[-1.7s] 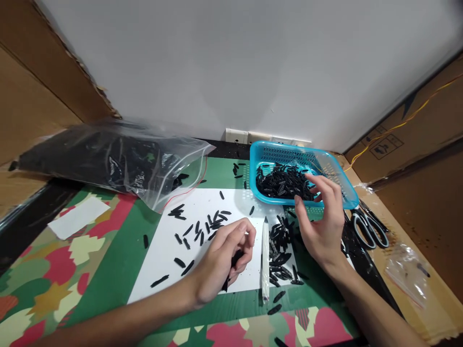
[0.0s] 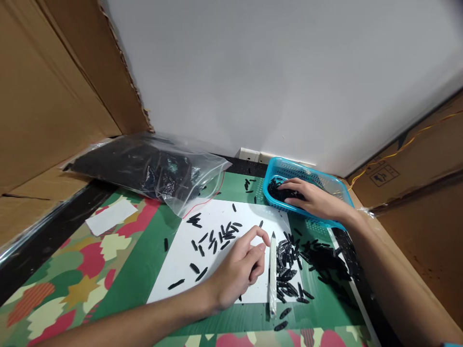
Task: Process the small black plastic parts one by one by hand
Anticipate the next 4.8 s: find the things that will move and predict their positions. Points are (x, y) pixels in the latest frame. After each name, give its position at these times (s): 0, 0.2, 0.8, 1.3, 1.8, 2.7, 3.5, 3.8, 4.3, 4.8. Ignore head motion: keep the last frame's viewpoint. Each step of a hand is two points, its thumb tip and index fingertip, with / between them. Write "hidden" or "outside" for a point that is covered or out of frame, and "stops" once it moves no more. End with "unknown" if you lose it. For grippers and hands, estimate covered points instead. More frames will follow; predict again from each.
blue plastic basket of black parts: (307, 193) (307, 193) (311, 191) (314, 198) (311, 201) (307, 201) (316, 202) stops
handful of small black plastic parts: (254, 268) (249, 264) (237, 252) (243, 257) (247, 261) hidden (255, 260) (252, 263) (255, 260) hidden
small black plastic part: hidden hidden hidden hidden hidden hidden hidden hidden (270, 249) (277, 241)
left hand: (268, 243)/(268, 248) (269, 241)/(268, 247) (266, 211)/(271, 204) (276, 237)/(275, 216) (277, 240)/(276, 222) (287, 258)/(282, 275) (269, 228)/(278, 237) (259, 223)/(269, 226) (270, 226)/(278, 240) (272, 237)/(269, 255)
right hand: (286, 196)/(279, 189) (282, 202)/(274, 187) (292, 198)/(276, 198) (291, 184)/(283, 179) (316, 209)/(308, 211) (318, 205)/(311, 201) (295, 215)/(289, 216) (252, 262)/(259, 267) (281, 251)/(275, 251) (283, 247)/(278, 243)

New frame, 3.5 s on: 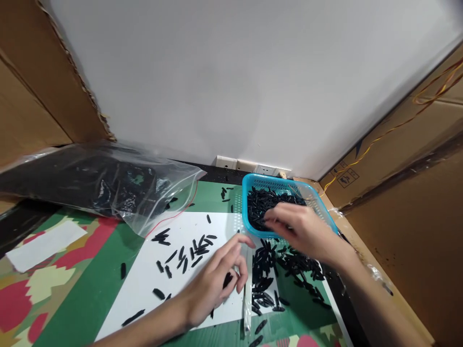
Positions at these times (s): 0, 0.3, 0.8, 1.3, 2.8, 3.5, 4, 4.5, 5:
white pointed stick tool: (248, 287) (248, 287) (248, 287) (248, 287) (248, 287) (256, 292) (301, 260) (296, 262) (296, 283)
small black plastic part: hidden hidden (245, 264) (251, 255) stops
left hand: (243, 242)/(255, 250) (232, 238)/(247, 238) (245, 240)/(254, 253) (247, 252)/(244, 271) (247, 251)/(232, 277) (250, 249)/(230, 273) (248, 250)/(230, 276) (247, 248)/(234, 279) (246, 260)/(236, 285)
right hand: (269, 226)/(265, 227) (226, 282)/(235, 286) (256, 266)/(249, 267) (258, 261)/(253, 257) (257, 260)/(255, 264) (264, 286)/(256, 297) (289, 259)/(300, 280) (280, 256)/(291, 282) (261, 273)/(265, 278)

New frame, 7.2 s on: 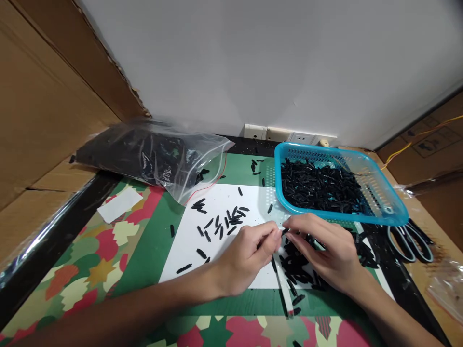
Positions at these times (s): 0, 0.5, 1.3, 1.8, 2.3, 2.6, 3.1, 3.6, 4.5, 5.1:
white pointed stick tool: (281, 276) (281, 276) (281, 276) (281, 276) (281, 276) (281, 276) (281, 276) (283, 274) (344, 225) (339, 220)
small black plastic part: hidden hidden hidden (277, 238) (280, 231) (279, 231) (277, 224) (275, 223) (279, 227) (279, 229)
left hand: (282, 230)/(267, 252) (280, 225)/(269, 252) (264, 221)/(286, 228) (276, 220)/(278, 240) (281, 226)/(269, 243) (281, 227)/(268, 242) (275, 221)/(265, 238) (276, 221)/(263, 236) (278, 224)/(266, 238) (279, 226)/(267, 239)
right hand: (293, 235)/(287, 229) (324, 202)/(323, 203) (265, 259)/(256, 259) (286, 240)/(285, 245) (289, 232)/(288, 239) (287, 235)/(283, 234) (279, 245)/(289, 253) (286, 250)/(275, 257) (314, 227)/(323, 227) (312, 225)/(319, 224)

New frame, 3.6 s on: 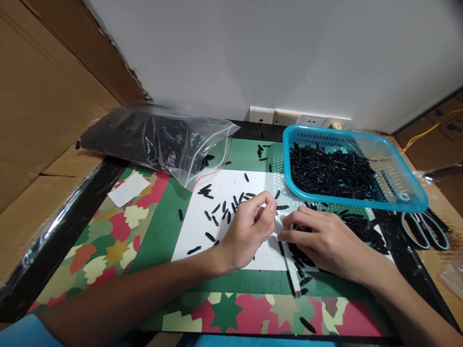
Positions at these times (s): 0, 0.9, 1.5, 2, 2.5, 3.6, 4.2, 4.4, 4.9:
white pointed stick tool: (289, 256) (362, 207) (355, 203) (348, 199) (335, 207) (303, 246) stops
small black plastic part: (282, 207) (286, 211) (286, 213) (287, 214) (283, 205) (294, 215) (292, 215) (295, 214) hidden
left hand: (283, 205)/(270, 220) (286, 208)/(272, 222) (287, 210)/(274, 223) (286, 208)/(274, 222) (279, 201)/(272, 216) (291, 214)/(282, 222) (288, 212)/(285, 219) (279, 204)/(285, 218) (271, 193)/(277, 210)
right hand: (292, 234)/(281, 241) (325, 211)/(335, 211) (323, 209)/(329, 208) (329, 209)/(327, 204) (321, 213)/(315, 231) (300, 221)/(297, 220) (301, 220)/(300, 218) (305, 220)/(304, 218) (299, 238)/(290, 232)

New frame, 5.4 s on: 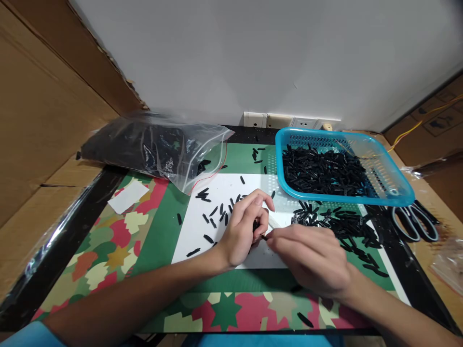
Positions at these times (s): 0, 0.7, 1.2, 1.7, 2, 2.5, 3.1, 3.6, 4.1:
small black plastic part: (264, 237) (282, 214) (281, 214) (281, 215) (280, 215) hidden hidden hidden hidden
left hand: (266, 195)/(272, 211) (279, 211)/(270, 231) (278, 210)/(267, 231) (277, 213)/(267, 234) (277, 212)/(267, 234) (263, 193)/(261, 213) (263, 193)/(264, 214) (265, 194)/(268, 214) (269, 195)/(269, 219)
right hand: (283, 248)/(267, 251) (287, 217)/(287, 219) (287, 216)/(286, 219) (289, 216)/(287, 223) (289, 219)/(285, 224) (330, 187)/(334, 171) (259, 258)/(249, 250) (259, 257)/(251, 249) (261, 260)/(252, 252)

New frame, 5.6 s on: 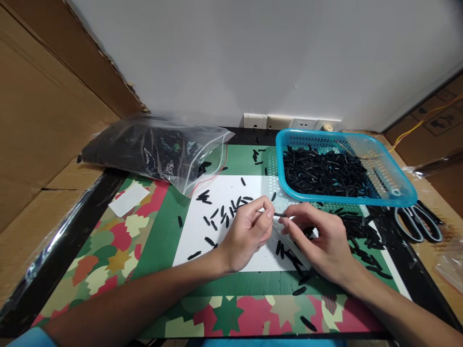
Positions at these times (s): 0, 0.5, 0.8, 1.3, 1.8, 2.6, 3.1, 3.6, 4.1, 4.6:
left hand: (278, 208)/(267, 224) (275, 206)/(268, 222) (276, 207)/(269, 224) (275, 208)/(268, 222) (275, 209)/(268, 221) (277, 210)/(270, 219) (277, 209)/(270, 219) (279, 209)/(271, 221) (280, 211)/(272, 221) (257, 191)/(267, 202)
right hand: (286, 222)/(284, 225) (288, 221)/(284, 223) (288, 223)/(282, 224) (289, 224)/(282, 223) (291, 221)/(283, 219) (291, 220)/(285, 219) (291, 219)/(284, 217) (290, 219)/(283, 217) (291, 221)/(284, 221) (300, 208)/(304, 213)

